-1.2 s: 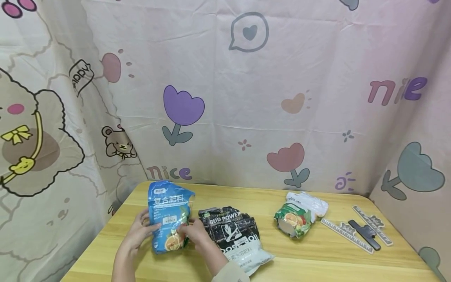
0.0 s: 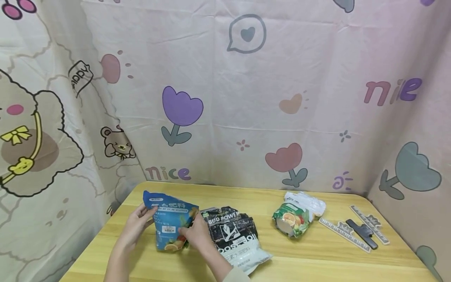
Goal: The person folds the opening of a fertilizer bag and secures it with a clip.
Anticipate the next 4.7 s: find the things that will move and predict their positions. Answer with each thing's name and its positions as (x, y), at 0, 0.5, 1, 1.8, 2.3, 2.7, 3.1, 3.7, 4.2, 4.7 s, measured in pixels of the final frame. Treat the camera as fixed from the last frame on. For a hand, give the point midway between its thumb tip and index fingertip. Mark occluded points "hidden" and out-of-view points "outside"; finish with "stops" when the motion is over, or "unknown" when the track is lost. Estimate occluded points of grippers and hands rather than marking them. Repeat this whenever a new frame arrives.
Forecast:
left hand: (150, 205) (147, 212) (148, 209) (150, 205) (150, 204) (148, 200) (158, 210) (163, 211) (165, 212) (161, 212)
right hand: (179, 223) (180, 215) (183, 211) (185, 210) (185, 209) (183, 200) (175, 211) (173, 210) (172, 213) (175, 214)

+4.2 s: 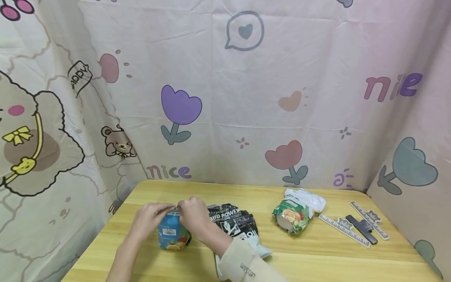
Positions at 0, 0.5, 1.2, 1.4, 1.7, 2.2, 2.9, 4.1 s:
left hand: (166, 210) (162, 210) (155, 209) (157, 207) (159, 206) (157, 203) (172, 205) (171, 205)
right hand: (172, 211) (176, 212) (182, 211) (183, 209) (183, 208) (186, 209) (178, 207) (178, 207)

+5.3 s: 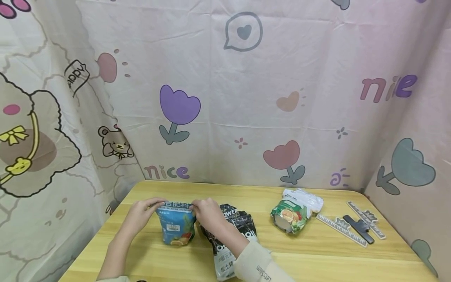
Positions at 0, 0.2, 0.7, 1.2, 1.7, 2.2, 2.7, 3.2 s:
left hand: (158, 204) (159, 204) (167, 210) (168, 210) (166, 209) (163, 207) stops
right hand: (183, 211) (183, 210) (178, 211) (178, 210) (176, 210) (177, 211) (179, 212) (205, 199)

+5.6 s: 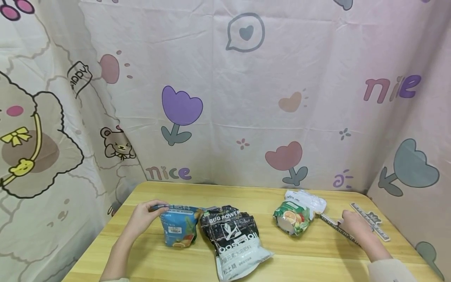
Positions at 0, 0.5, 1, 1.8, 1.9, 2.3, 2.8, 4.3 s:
long clear patterned clip: (340, 228) (339, 226) (339, 225) (299, 207) (294, 206) (265, 199) (224, 187) (172, 195)

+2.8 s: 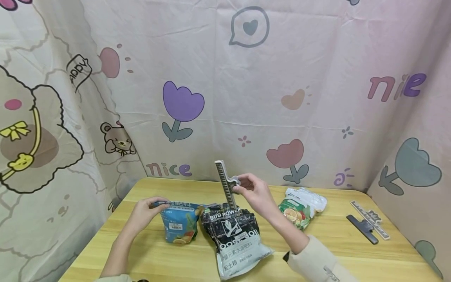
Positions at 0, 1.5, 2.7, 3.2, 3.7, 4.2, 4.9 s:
long clear patterned clip: (227, 185) (174, 193) (168, 203) (176, 203) stops
left hand: (163, 205) (161, 205) (160, 206) (159, 207) (159, 207) (162, 212) (166, 218)
right hand: (230, 186) (173, 195) (168, 204) (178, 191) (194, 197) (189, 214) (183, 225)

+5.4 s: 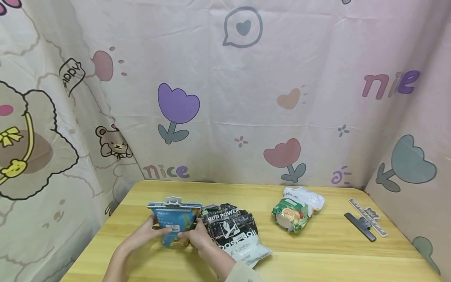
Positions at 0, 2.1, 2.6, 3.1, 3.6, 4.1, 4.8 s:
blue fertilizer bag: (175, 225) (165, 225) stops
left hand: (162, 221) (148, 219) (178, 218) (197, 229) (208, 232) (207, 228) (211, 215)
right hand: (179, 228) (168, 233) (204, 218) (254, 224) (248, 227) (250, 225) (259, 222)

